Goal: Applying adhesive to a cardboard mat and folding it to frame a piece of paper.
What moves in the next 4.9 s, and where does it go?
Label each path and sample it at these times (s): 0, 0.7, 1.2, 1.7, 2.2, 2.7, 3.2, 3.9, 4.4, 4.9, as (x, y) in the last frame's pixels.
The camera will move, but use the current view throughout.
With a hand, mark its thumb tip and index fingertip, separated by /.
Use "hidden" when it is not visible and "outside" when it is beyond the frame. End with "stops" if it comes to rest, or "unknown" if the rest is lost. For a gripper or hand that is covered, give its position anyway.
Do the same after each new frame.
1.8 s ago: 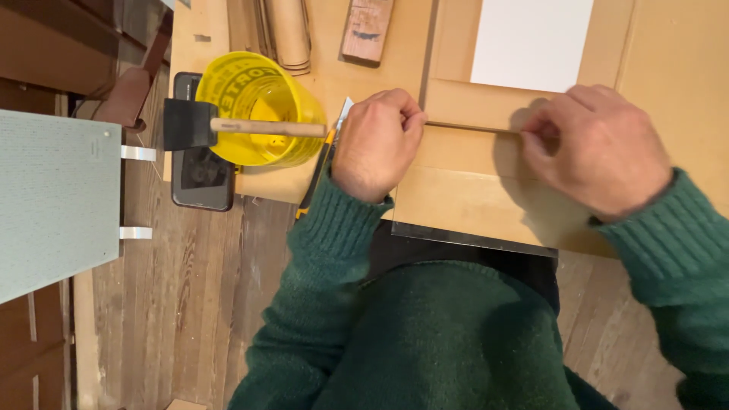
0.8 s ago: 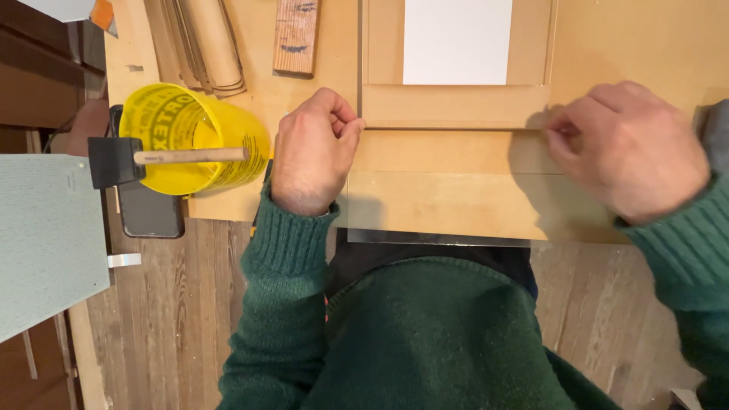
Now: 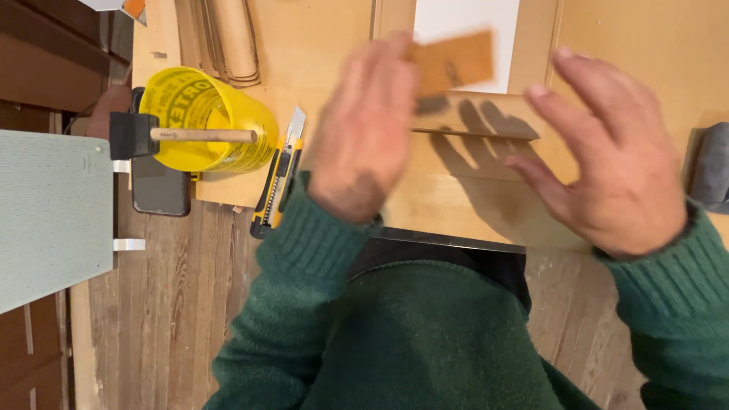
wooden block: (447, 65) (471, 101) (471, 108) (434, 111) (416, 109) (424, 91) (415, 99) (421, 29) (439, 21) (439, 21)
left hand: (384, 87)/(378, 61) (364, 112)/(350, 87) (368, 118)/(356, 95) (371, 119)/(357, 92) (370, 119)/(354, 93) (365, 120)/(363, 96) (365, 114)/(357, 99) (368, 117)/(350, 103) (363, 121)/(348, 105) (360, 120)/(342, 104)
right hand: (517, 153)/(537, 89) (486, 133)/(481, 97) (489, 129)/(477, 81) (442, 116)/(430, 89) (422, 116)/(406, 88) (423, 114)/(405, 59) (414, 121)/(390, 87) (421, 56)/(419, 35) (396, 112)/(379, 103) (384, 110)/(370, 99)

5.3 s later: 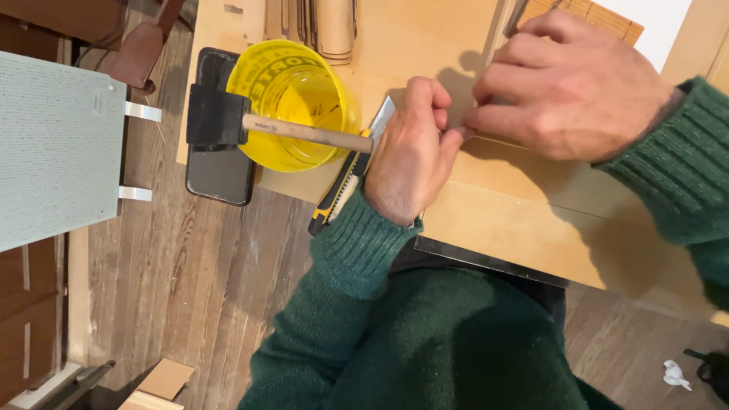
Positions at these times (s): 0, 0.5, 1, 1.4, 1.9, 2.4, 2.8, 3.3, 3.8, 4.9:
left hand: (460, 133)/(442, 101) (460, 134)/(428, 99) (460, 134)/(430, 104) (470, 113)/(460, 112) (481, 120)/(469, 123) (574, 198)/(590, 171) (570, 197)/(591, 171) (565, 196)/(588, 168) (561, 195)/(587, 163) (560, 191)/(600, 158)
right hand: (495, 122)/(479, 106) (488, 132)/(459, 121) (520, 90)/(508, 74) (643, 111)/(630, 96) (717, 187)/outside (609, 192)/(641, 139) (604, 177)/(696, 124) (683, 177)/(688, 184) (685, 172)/(680, 186) (714, 141)/(712, 147)

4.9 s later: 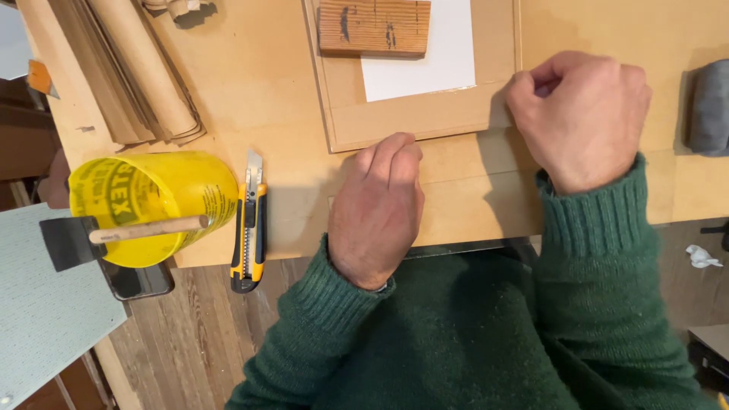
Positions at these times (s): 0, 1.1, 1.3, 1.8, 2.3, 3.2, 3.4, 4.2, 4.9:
wooden block: (374, 27) (374, 27) (374, 27) (374, 27) (374, 27) (381, 181) (390, 243) (431, 317) (534, 245)
cardboard-backed frame with white paper: (418, 59) (418, 59) (418, 59) (418, 59) (413, 48) (463, 172) (451, 243) (463, 346) (524, 282)
left hand: (413, 181)/(416, 145) (318, 179)/(310, 155) (309, 181)/(296, 161) (304, 186)/(286, 167) (282, 37)/(293, 5) (314, 185)/(312, 104) (360, 247)/(363, 162) (450, 345)/(456, 265) (437, 388)/(447, 351)
right hand: (533, 76)/(539, 80) (493, 142)/(499, 123) (439, 143)/(446, 128) (492, 131)/(499, 123) (558, 16)/outside (571, 325)/(544, 222) (540, 394)/(496, 308) (502, 285)/(492, 256) (587, 292)/(587, 255)

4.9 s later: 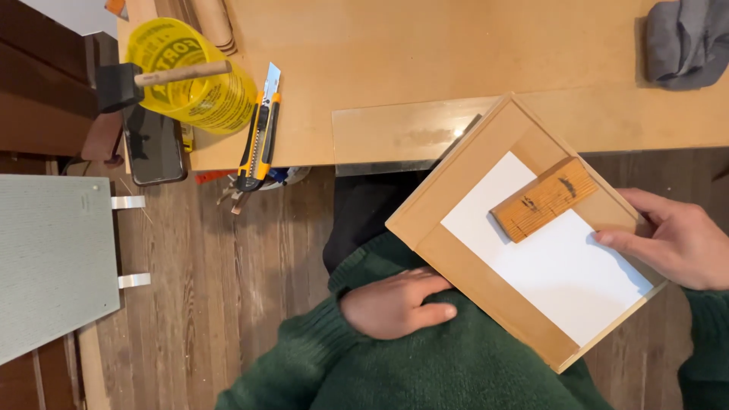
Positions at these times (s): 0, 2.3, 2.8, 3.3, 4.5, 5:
wooden block: (543, 199) hidden hidden outside hidden hidden
cardboard-backed frame with white paper: (535, 237) (417, 8) stops
brown paper tape strip: hidden hidden hidden outside (457, 109) (438, 97)
left hand: (444, 311)/(455, 281) (392, 188)/(398, 211) (387, 187)/(394, 211) (379, 207)/(378, 184) (392, 121)/(382, 92) (340, 140)/(322, 159)

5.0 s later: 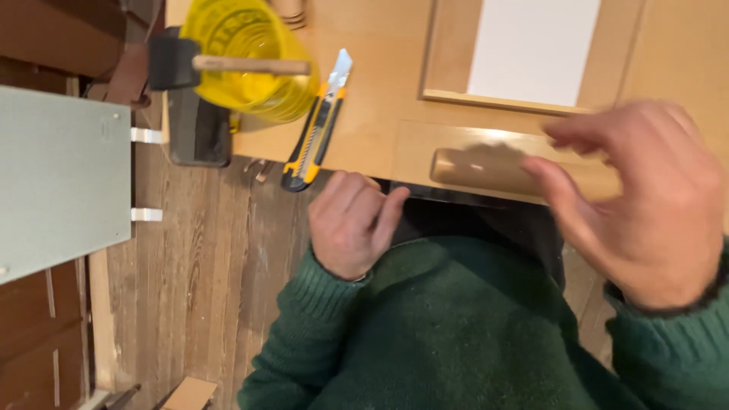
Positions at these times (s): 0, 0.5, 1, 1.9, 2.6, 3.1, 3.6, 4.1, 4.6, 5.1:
black foam brush with wooden handle: (220, 64) (209, 56) (604, 115) hidden (588, 194) (655, 210) (665, 202) (678, 193) (681, 211) (634, 207)
yellow and black utility knife: (318, 123) (315, 116) (365, 160) (388, 173) (391, 176) (387, 179) (384, 178) stops
left hand: (398, 186)/(375, 207) (320, 162)/(290, 135) (335, 190)/(338, 150) (361, 207)/(383, 161) (361, 207)/(382, 163) (359, 209)/(381, 166) (355, 205)/(379, 165) stops
right hand: (545, 155)/(576, 126) (268, 48)/(277, 43) (674, 146)/(655, 137) unknown

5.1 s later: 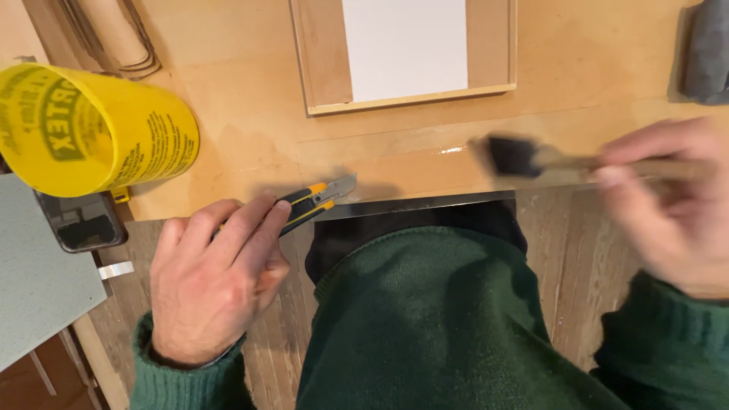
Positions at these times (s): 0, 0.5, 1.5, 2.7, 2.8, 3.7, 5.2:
black foam brush with wooden handle: (575, 165) (622, 161) (467, 148) (308, 209) (297, 213) (335, 173) (525, 49)
yellow and black utility knife: (296, 206) (296, 205) (442, 213) (448, 219) (448, 217) (442, 208) (312, 177)
left hand: (266, 246)/(279, 201) (264, 248)/(279, 203) (438, 247)/(433, 217) (433, 256)/(431, 225) (433, 259)/(433, 232) (427, 254)/(425, 219) (319, 237)/(292, 207)
right hand: (615, 169)/(628, 156) (636, 174)/(651, 164) (432, 159)/(474, 128) (340, 225)/(345, 191) (313, 235)/(317, 202) (343, 202)/(361, 173) (470, 143)/(466, 117)

